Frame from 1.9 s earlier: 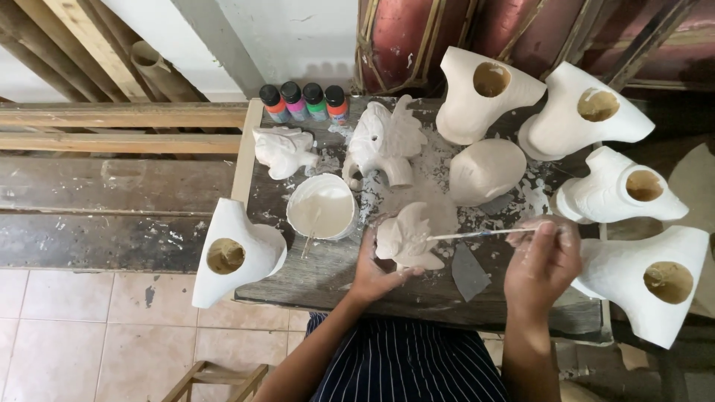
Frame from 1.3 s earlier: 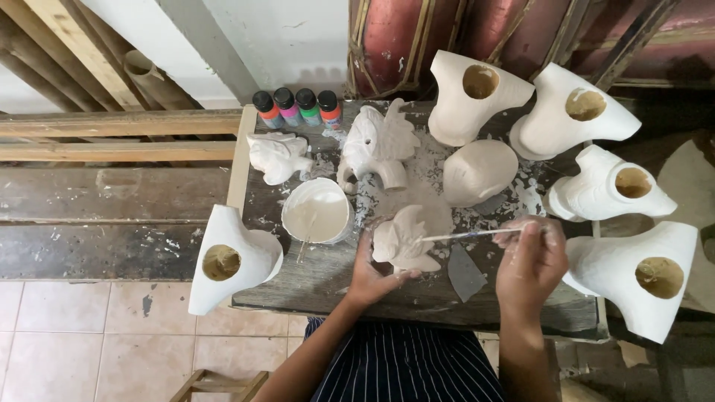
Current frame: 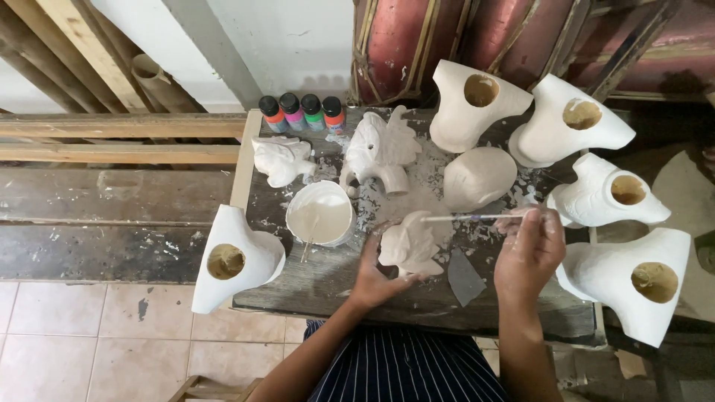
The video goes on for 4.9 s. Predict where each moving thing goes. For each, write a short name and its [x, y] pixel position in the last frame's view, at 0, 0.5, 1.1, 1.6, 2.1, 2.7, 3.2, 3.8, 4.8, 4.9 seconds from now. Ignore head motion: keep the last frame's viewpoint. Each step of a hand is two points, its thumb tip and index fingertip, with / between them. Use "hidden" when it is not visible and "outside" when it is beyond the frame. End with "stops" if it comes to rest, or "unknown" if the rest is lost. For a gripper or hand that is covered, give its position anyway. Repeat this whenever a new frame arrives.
thin paintbrush: [475, 217] [473, 222] [466, 224] [471, 222] [479, 234] [482, 237] [481, 239] [475, 240] [479, 244] [473, 246]
left hand: [405, 289]/[381, 242] [414, 285]/[388, 238] [414, 289]/[389, 241] [416, 289]/[392, 238] [417, 283]/[389, 230] stops
right hand: [535, 211]/[516, 217] [533, 216]/[514, 219] [519, 218]/[502, 218] [528, 218]/[509, 220] [542, 231]/[522, 234] [547, 237]/[528, 238] [539, 238]/[521, 237] [534, 237]/[517, 236] [542, 243]/[522, 243] [531, 240]/[512, 242]

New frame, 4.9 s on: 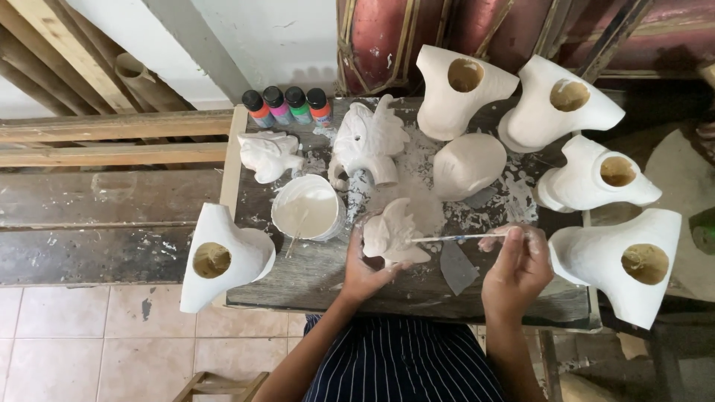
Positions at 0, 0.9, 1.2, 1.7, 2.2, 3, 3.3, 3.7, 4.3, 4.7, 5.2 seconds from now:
thin paintbrush: [461, 237] [467, 232] [473, 230] [471, 234] [442, 246] [454, 252] [456, 254] [450, 252] [360, 172] [307, 187] [372, 166]
left hand: [409, 274]/[376, 223] [405, 272]/[373, 224] [406, 272]/[373, 223] [408, 276]/[376, 227] [409, 275]/[377, 225] [410, 262]/[377, 218] [412, 260]/[377, 223] [413, 259]/[374, 216] [408, 260]/[369, 214] [409, 261]/[381, 218] [403, 253]/[372, 204]
right hand: [520, 229]/[501, 232] [526, 227]/[509, 228] [536, 231]/[518, 231] [533, 230]/[514, 233] [489, 240]/[475, 242] [498, 250]/[484, 250] [509, 254]/[494, 255] [492, 257]/[486, 248] [394, 163]/[380, 165] [306, 178]/[302, 176] [420, 151]/[405, 147]

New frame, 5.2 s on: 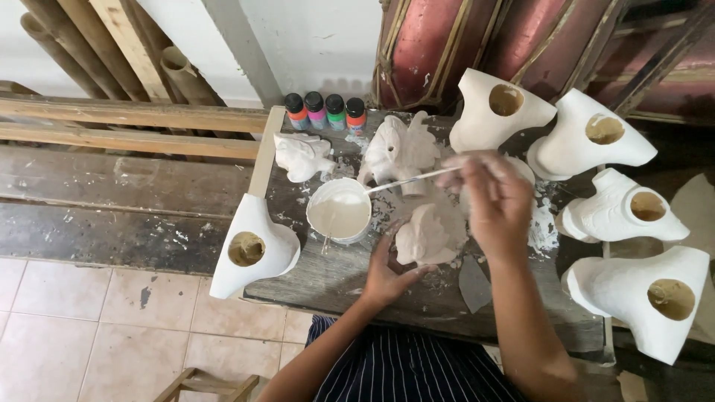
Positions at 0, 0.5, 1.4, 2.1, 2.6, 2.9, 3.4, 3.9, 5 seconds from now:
thin paintbrush: [416, 178] [466, 231] [460, 247] [462, 257] [457, 254] [462, 254] [461, 252] [468, 247] [448, 268]
left hand: [426, 266]/[399, 215] [425, 269]/[399, 221] [430, 267]/[402, 223] [428, 267]/[402, 226] [429, 266]/[399, 223] [428, 267]/[396, 225] [430, 267]/[399, 227] [421, 278]/[396, 234] [425, 269]/[399, 229]
right hand: [465, 168]/[450, 163] [521, 220]/[505, 224] [509, 255]/[499, 250] [509, 267]/[501, 261] [504, 265]/[493, 259] [510, 263]/[500, 257] [509, 255]/[498, 251] [520, 247]/[504, 248] [482, 273]/[471, 267]

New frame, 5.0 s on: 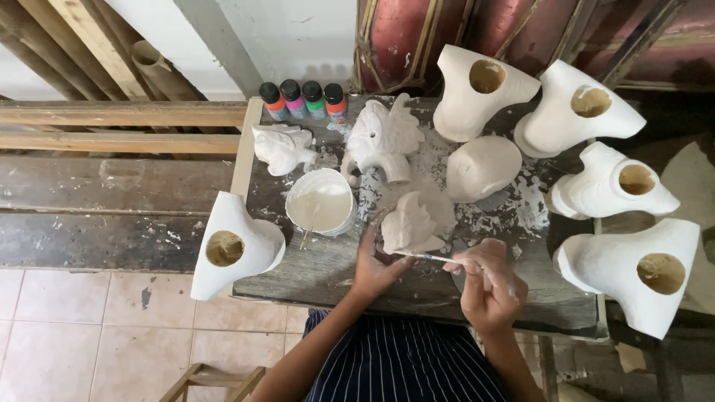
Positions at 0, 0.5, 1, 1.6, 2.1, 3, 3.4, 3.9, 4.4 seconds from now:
thin paintbrush: [436, 257] [432, 254] [433, 255] [434, 253] [438, 257] [458, 237] [478, 249] [468, 254] [409, 200]
right hand: [470, 260]/[458, 255] [468, 258]/[456, 254] [466, 256]/[455, 254] [465, 253]/[454, 249] [468, 259]/[456, 256] [509, 248]/[494, 244] [535, 256]/[521, 255] [523, 261]/[513, 257] [457, 206]/[442, 202]

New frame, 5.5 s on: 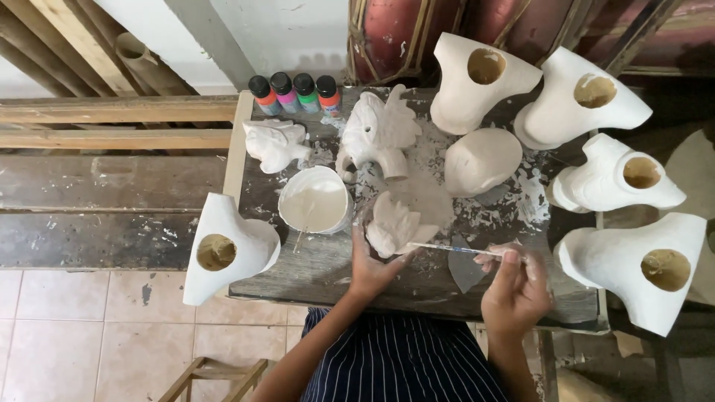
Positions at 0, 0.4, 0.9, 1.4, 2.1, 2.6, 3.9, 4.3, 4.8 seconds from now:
thin paintbrush: [457, 249] [461, 251] [471, 248] [478, 235] [476, 247] [490, 237] [478, 246] [459, 257] [491, 240]
right hand: [507, 255]/[496, 252] [515, 254]/[501, 253] [527, 258]/[521, 248] [531, 244]/[517, 240] [535, 253]/[523, 248] [543, 247]/[529, 246] [535, 250]/[523, 248] [513, 262]/[503, 256] [549, 249]/[532, 246]

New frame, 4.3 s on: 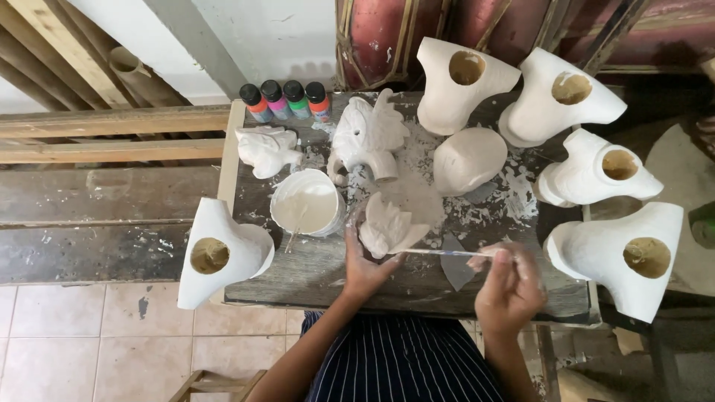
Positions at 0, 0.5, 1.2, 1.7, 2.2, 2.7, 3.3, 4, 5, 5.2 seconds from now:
white carved puppet head: [389, 227] [388, 228] [382, 263] [391, 240] [398, 247] [395, 266] [330, 295] [232, 282] [319, 197] [321, 194]
thin paintbrush: [448, 252] [478, 234] [511, 214] [544, 224] [562, 234] [555, 232] [344, 191] hidden [432, 260] [428, 260]
white plastic paint cup: [307, 202] [307, 202] [307, 202] [307, 202] [307, 202] [307, 202] [307, 202] [316, 212] [403, 232] [399, 232]
left hand: [404, 254]/[366, 215] [402, 257]/[365, 219] [365, 247]/[425, 247] [379, 255]/[433, 222] [361, 272]/[426, 219] [391, 311]/[391, 231] [356, 340]/[297, 258] [275, 296]/[169, 273] [316, 231]/[287, 180] [343, 220]/[281, 180]
right hand: [500, 255]/[491, 249] [534, 240]/[518, 239] [591, 222]/[570, 229] [631, 241]/[597, 263] [657, 255]/[618, 264] [643, 245]/[615, 259] [379, 184]/[370, 182] [323, 238]/[291, 171] [409, 263]/[387, 195] [406, 263]/[381, 194]

